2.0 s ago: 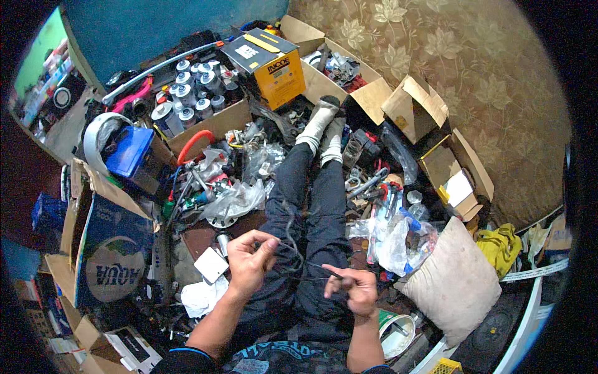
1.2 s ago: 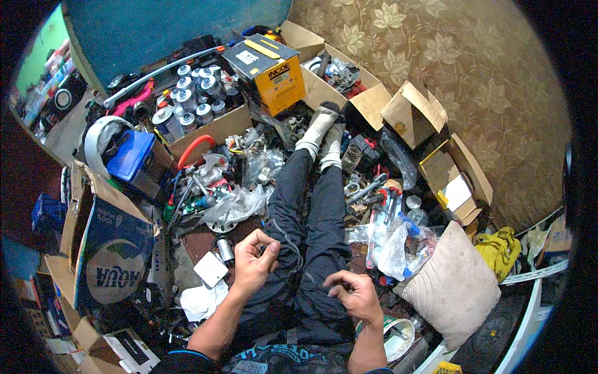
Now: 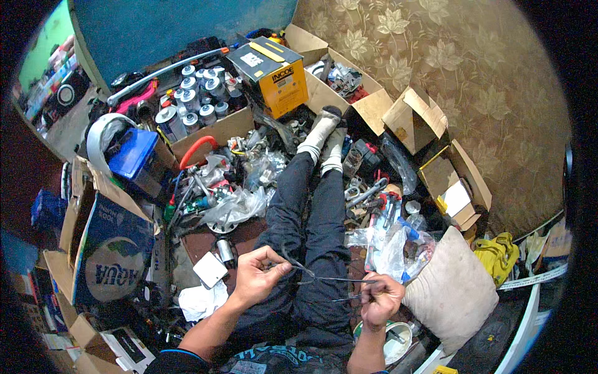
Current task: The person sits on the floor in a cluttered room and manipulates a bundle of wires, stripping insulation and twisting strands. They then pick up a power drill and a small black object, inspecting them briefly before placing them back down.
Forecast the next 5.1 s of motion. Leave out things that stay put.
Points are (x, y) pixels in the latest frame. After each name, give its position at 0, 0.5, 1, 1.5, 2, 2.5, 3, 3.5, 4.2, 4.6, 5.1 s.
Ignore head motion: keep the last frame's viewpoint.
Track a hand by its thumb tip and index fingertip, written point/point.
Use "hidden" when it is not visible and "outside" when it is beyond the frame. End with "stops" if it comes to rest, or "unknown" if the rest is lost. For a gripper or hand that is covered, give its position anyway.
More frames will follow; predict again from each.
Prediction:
bundle of black wires: (308, 274) (278, 260) (281, 265) (288, 270) (258, 258) (243, 273) (236, 239) (258, 237) (304, 249) (318, 246) (324, 243)
left hand: (281, 255)/(274, 259) (257, 247)/(253, 256) (271, 253)/(266, 260) (255, 248)/(251, 254) (227, 233)/(224, 242) (198, 233)/(194, 242) (217, 223)/(218, 234) (235, 214)/(242, 231) (284, 231)/(287, 238) (304, 246)/(300, 250) (309, 254)/(309, 247)
right hand: (390, 277)/(380, 281) (351, 260)/(360, 246) (305, 282)/(307, 280) (334, 285)/(329, 283) (353, 286)/(351, 285) (388, 285)/(386, 284) (389, 254)/(383, 265) (386, 234)/(389, 232) (305, 263)/(308, 251) (321, 250)/(330, 247) (323, 251)/(331, 246)

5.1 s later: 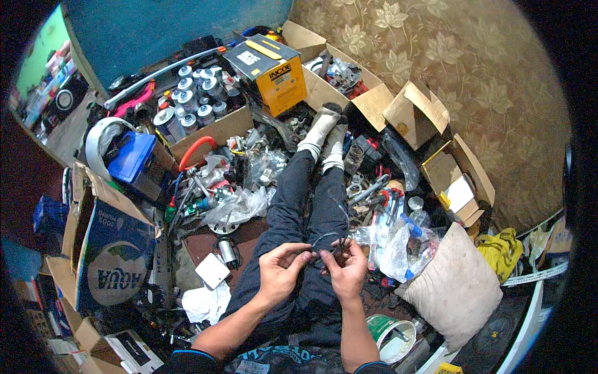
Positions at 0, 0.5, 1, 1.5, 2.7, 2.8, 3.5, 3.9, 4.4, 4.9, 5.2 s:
bundle of black wires: (325, 243) (314, 260) (321, 256) (319, 266) (306, 236) (307, 235) (336, 250) (330, 258) (355, 237) (309, 250) (315, 245)
left hand: (310, 255)/(310, 248) (293, 244)/(295, 239) (302, 251)/(302, 244) (312, 273)/(319, 256) (256, 235)/(248, 235) (256, 234)/(248, 234) (247, 249)/(253, 239) (238, 271)/(250, 263) (255, 242)/(264, 224) (300, 254)/(293, 253) (276, 222)/(284, 238)
right hand: (324, 251)/(332, 246) (311, 278)/(313, 258) (316, 268)/(328, 253) (321, 269)/(323, 263) (383, 242)/(374, 247) (382, 242)/(373, 246) (471, 238)/(463, 239) (453, 240)/(447, 241) (486, 248)/(481, 245) (372, 263)/(416, 221) (314, 271)/(312, 263)

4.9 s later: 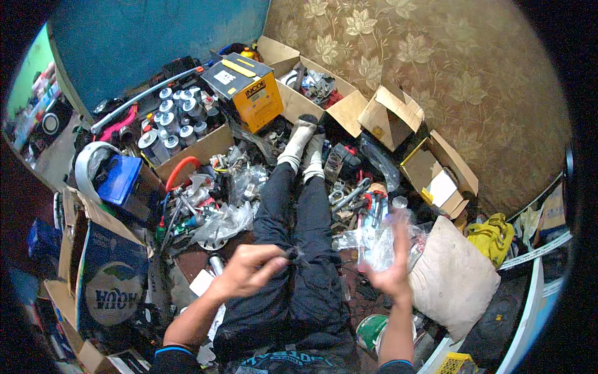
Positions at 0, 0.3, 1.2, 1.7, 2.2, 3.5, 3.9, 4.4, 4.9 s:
bundle of black wires: (293, 255) (299, 250) (422, 325) (432, 357) (418, 342) hidden hidden hidden hidden
left hand: (285, 259)/(279, 260) (259, 230)/(268, 245) (390, 334)/(394, 326) (372, 302)/(375, 298) (343, 271)/(345, 271) (154, 267)/(155, 260) (122, 266)/(122, 258) (130, 251)/(131, 244) (165, 205)/(166, 202)
right hand: (358, 263)/(395, 219) (302, 277)/(300, 269) (458, 327)/(446, 319) (457, 352)/(449, 356) (413, 337)/(415, 338) (391, 308)/(393, 306) (383, 314)/(386, 311) (418, 301)/(421, 297) (392, 277)/(394, 274)

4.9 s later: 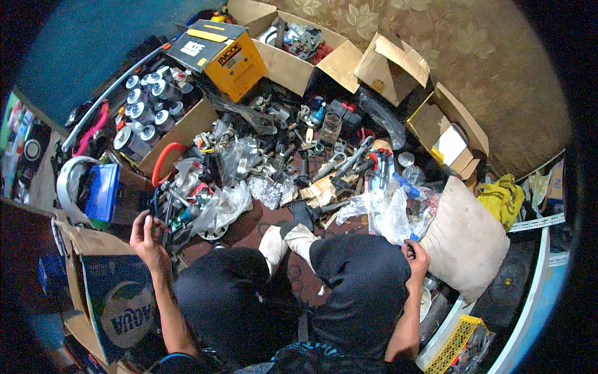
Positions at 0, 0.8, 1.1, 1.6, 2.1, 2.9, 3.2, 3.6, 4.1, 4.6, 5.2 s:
black ignition coil: (322, 211) (313, 211) (311, 207) (303, 207) (300, 213) (299, 213) (299, 215) (301, 214) (300, 212) (297, 210) (295, 208)
left hand: (147, 216)/(148, 211) (232, 183)/(234, 180) (253, 197)/(253, 194) (299, 212)/(291, 196) (296, 211)/(289, 203) (293, 208)/(292, 199) (290, 209)/(289, 203) (290, 206)/(289, 201) (293, 206)/(290, 201) (275, 199)/(275, 196) (273, 197)/(273, 195)
right hand: (406, 247)/(408, 242) (330, 215)/(324, 204) (331, 217)/(329, 208) (307, 224)/(306, 214) (308, 232)/(317, 232) (303, 232)/(312, 232) (304, 232)/(311, 232) (305, 230)/(311, 231) (306, 230)/(313, 231) (417, 168)/(427, 157) (425, 138)/(431, 128)

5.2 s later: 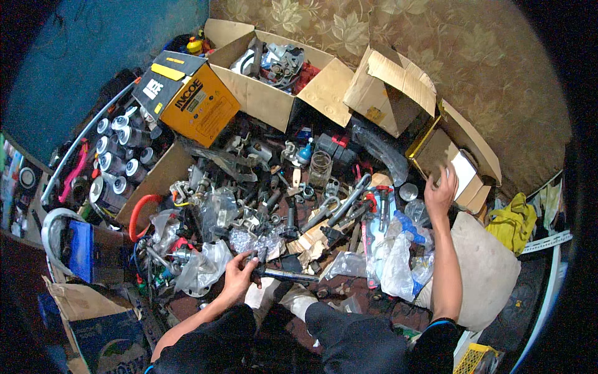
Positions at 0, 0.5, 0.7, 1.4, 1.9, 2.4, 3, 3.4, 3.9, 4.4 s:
small brown cardboard box: (389, 92) (387, 84) (388, 88) (375, 107) (344, 107) (356, 86) (358, 81) (370, 75) stops
black ignition coil: (280, 274) (273, 268) (274, 270) (275, 269) (274, 268) (275, 268) (275, 266) (276, 267) (351, 133) hidden
left hand: (256, 260)/(257, 254) (247, 255)/(248, 250) (247, 257)/(247, 251) (249, 257)/(248, 248) (249, 256)/(247, 248) (249, 258)/(248, 250) (250, 257)/(250, 249) (250, 257)/(249, 249) (239, 250)/(241, 237) (243, 254)/(247, 250)
right hand: (434, 176)/(442, 163) (386, 107)/(394, 92) (392, 134)/(392, 121) (388, 167)/(392, 154) (381, 178)/(391, 166) (365, 106)/(373, 89) (367, 108)/(369, 91) (351, 119)/(361, 95) (346, 164)/(358, 168) (388, 109)/(387, 105)

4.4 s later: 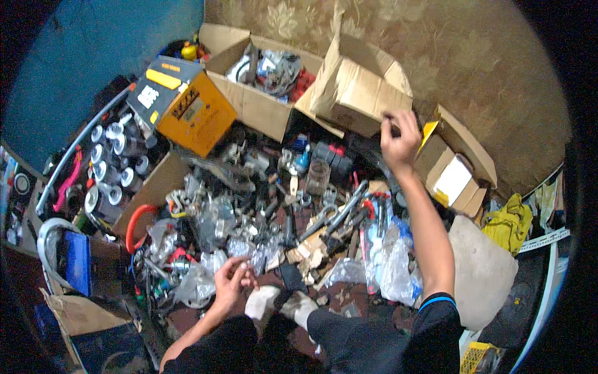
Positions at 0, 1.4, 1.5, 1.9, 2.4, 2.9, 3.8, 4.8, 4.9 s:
black ignition coil: (338, 237) (286, 231) (304, 209) (382, 63) hidden hidden hidden hidden hidden
metal tow hook with eyelet: (317, 223) (317, 223) (317, 223) (317, 223) (317, 223) (312, 232) (296, 254) (278, 262) (278, 261)
left hand: (245, 265)/(249, 260) (292, 261)/(287, 242) (309, 243)/(305, 221) (380, 74)/(366, 70) (268, 225)/(267, 220) (271, 249)/(270, 242) (286, 280)/(289, 256) (267, 273)/(258, 268) (268, 273)/(259, 268)
right hand: (388, 120)/(387, 116) (300, 264)/(303, 251) (318, 244)/(324, 228) (398, 78)/(405, 66) (322, 236)/(319, 222) (316, 231)/(316, 221) (296, 264)/(308, 264) (427, 223)/(432, 221) (424, 234)/(429, 233)

